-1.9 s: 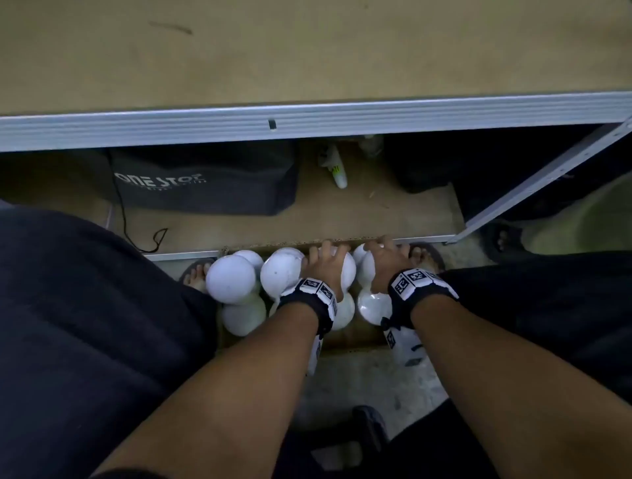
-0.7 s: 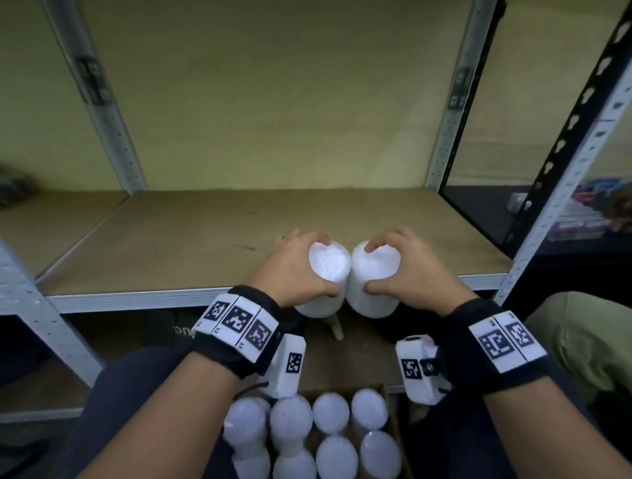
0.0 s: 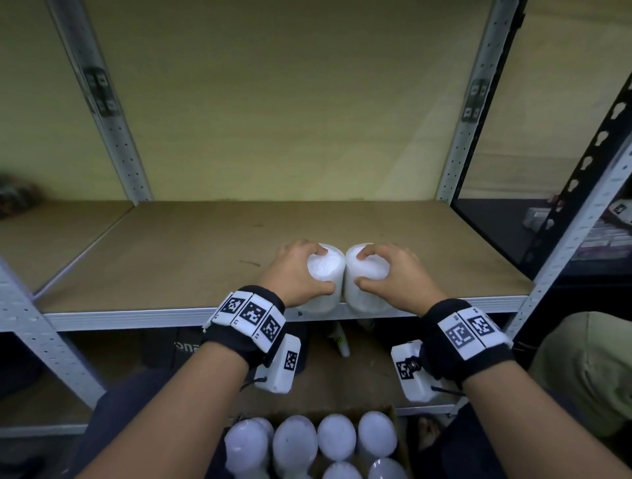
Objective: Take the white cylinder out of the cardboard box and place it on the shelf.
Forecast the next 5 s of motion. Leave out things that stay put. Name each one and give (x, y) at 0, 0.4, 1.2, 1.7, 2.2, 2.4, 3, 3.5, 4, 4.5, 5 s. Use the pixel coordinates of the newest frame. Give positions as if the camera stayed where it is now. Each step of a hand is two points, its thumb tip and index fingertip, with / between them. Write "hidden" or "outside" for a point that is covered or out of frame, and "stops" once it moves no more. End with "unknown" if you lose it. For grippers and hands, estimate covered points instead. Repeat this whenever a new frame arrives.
white cylinder: (322, 278) (321, 277) (335, 247) (342, 220) (346, 203) (347, 199) stops
white cylinder: (366, 278) (369, 277) (373, 246) (373, 217) (372, 198) (372, 196) stops
white cylinder: (246, 447) (246, 447) (246, 447) (246, 447) (246, 447) (246, 447) (246, 447) (246, 447) (246, 447) (261, 437) (259, 439)
left hand: (334, 284)/(326, 251) (327, 281)/(323, 262) (330, 239)/(337, 233) (334, 210)/(341, 206) (341, 193)/(344, 189) (342, 188)/(346, 185) (344, 196)/(342, 181) (313, 254)/(311, 235) (265, 380)/(261, 361) (266, 455)/(266, 412) (252, 474)/(255, 420)
right hand: (358, 280)/(359, 257) (371, 279)/(371, 264) (379, 242)/(376, 235) (378, 213)/(377, 207) (377, 193)/(375, 189) (379, 189)/(376, 185) (375, 197)/(377, 184) (348, 253)/(348, 237) (300, 365)/(302, 352) (289, 444)/(290, 405) (289, 476)/(281, 424)

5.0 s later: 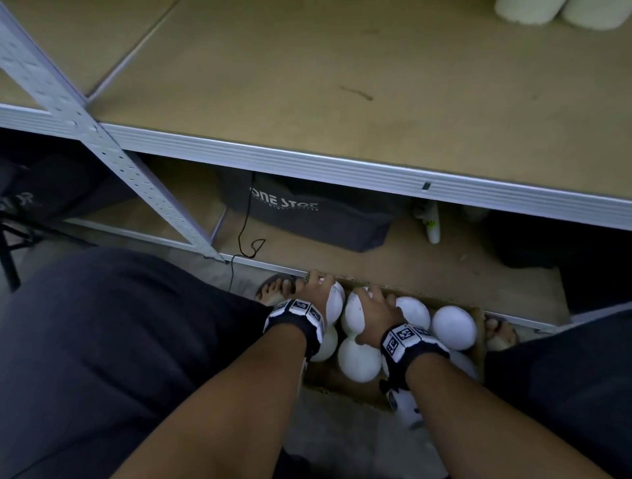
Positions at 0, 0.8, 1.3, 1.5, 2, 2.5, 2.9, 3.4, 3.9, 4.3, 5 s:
white cylinder: (331, 302) (386, 260) (428, 120) (426, 117) (425, 117) (427, 116) (424, 78) (427, 16) outside outside outside
white cylinder: (357, 312) (462, 270) (534, 127) (506, 131) (504, 133) (505, 127) (494, 83) (488, 17) outside outside outside
left hand: (321, 330)/(329, 284) (399, 306)/(414, 213) (478, 138)/(469, 42) (473, 123)/(454, 72) (477, 110)/(458, 57) (447, 88)/(456, 85) (444, 45)/(451, 49) outside outside outside (528, 2)/outside
right hand: (356, 341)/(354, 294) (474, 338)/(452, 225) (561, 171)/(583, 64) (518, 156)/(536, 80) (522, 136)/(548, 55) (569, 104)/(552, 87) (551, 54)/(527, 50) outside outside outside (615, 7)/outside

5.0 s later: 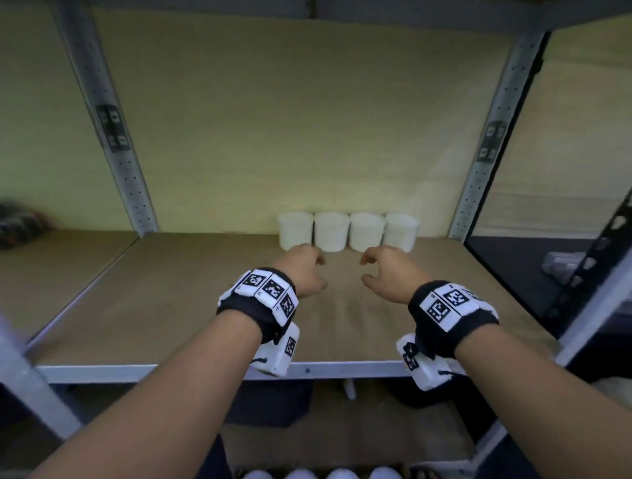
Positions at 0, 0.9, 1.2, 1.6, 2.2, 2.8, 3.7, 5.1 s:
white cylinder: outside outside outside outside outside (369, 478) (312, 329) (276, 310)
white cylinder: outside outside outside outside outside outside (366, 340) (321, 313)
left hand: (325, 277)/(324, 257) outside/(361, 466) outside outside outside outside/(367, 445) (325, 343)/(315, 297) (269, 308)/(276, 297)
right hand: (363, 275)/(361, 261) (399, 478)/(400, 464) outside outside outside outside/(388, 451) (351, 351)/(352, 300) (324, 311)/(321, 300)

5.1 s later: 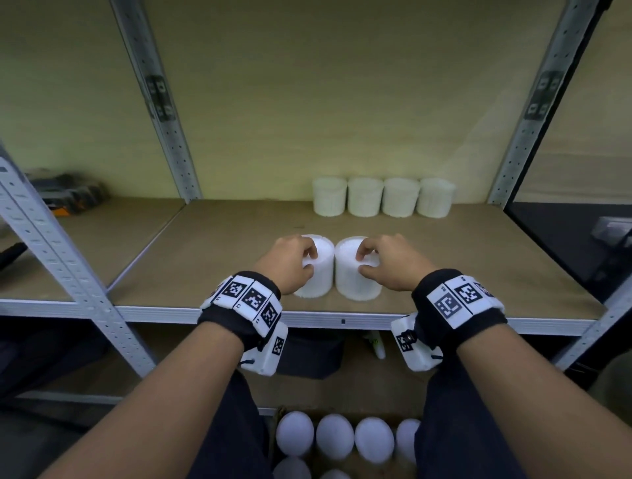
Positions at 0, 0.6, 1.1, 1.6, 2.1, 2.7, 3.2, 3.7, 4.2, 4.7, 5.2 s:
white cylinder: (314, 266) (274, 227) (265, 207) (266, 198) stops
white cylinder: (357, 268) (309, 227) (295, 206) (294, 198) stops
white cylinder: (291, 469) (291, 469) (291, 469) (291, 469) (291, 469) (291, 469) (291, 469) (291, 469) outside outside (303, 471)
white cylinder: (335, 475) (335, 475) (335, 475) (335, 475) (335, 475) (335, 475) (335, 475) (335, 475) outside outside outside
left hand: (309, 261)/(315, 252) (269, 222)/(273, 215) (258, 200)/(262, 197) (261, 190)/(264, 187) (265, 191)/(266, 183) (273, 236)/(272, 218) (296, 353)/(293, 329) (313, 432)/(311, 410) outside/(313, 457) outside outside/(307, 446)
right hand: (361, 265)/(358, 256) (307, 222)/(308, 218) (292, 199)/(293, 196) (292, 190)/(292, 187) (296, 192)/(294, 185) (299, 240)/(298, 223) (320, 343)/(320, 321) (336, 437)/(336, 415) outside/(328, 461) outside/(324, 469) outside/(334, 463)

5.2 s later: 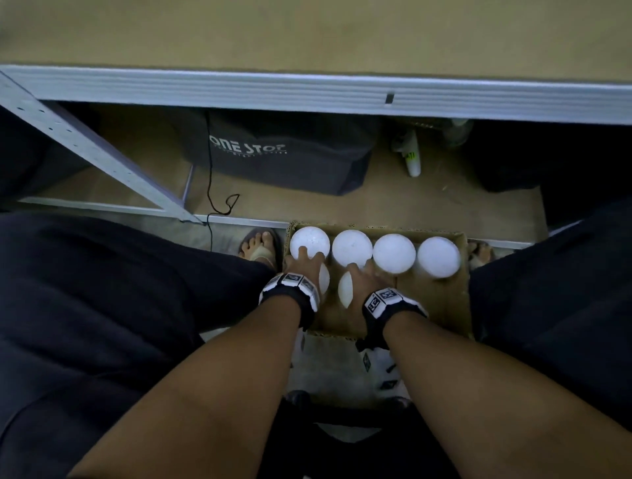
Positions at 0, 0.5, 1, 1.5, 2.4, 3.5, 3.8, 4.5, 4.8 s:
white cylinder: (317, 278) (325, 218) (339, 105) outside outside outside outside outside outside
white cylinder: (352, 289) (367, 228) (468, 98) outside outside outside outside outside outside
left hand: (321, 298)/(322, 259) (330, 249)/(328, 184) (364, 118)/outside outside outside outside outside outside outside
right hand: (342, 310)/(349, 273) (367, 262)/(356, 196) (436, 144)/outside (497, 3)/outside outside outside outside outside outside

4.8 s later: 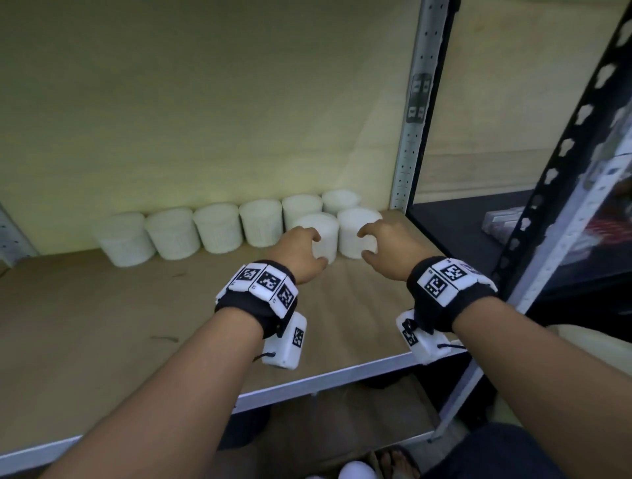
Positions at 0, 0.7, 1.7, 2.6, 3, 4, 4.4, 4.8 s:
white cylinder: outside outside outside outside (326, 471) (269, 338) (246, 329) (245, 329)
white cylinder: (357, 471) (357, 471) outside outside (360, 468) (327, 324) (299, 315) (298, 315)
left hand: (327, 255)/(317, 232) (351, 433)/(343, 404) outside/(329, 476) outside/(322, 476) outside/(325, 455) (275, 395)/(258, 320) (246, 362)/(227, 313) (242, 356)/(228, 317)
right hand: (364, 251)/(360, 233) (379, 419)/(377, 393) outside/(349, 470) outside/(347, 474) outside/(343, 452) (313, 379)/(310, 315) (275, 347)/(279, 304) (283, 341)/(283, 306)

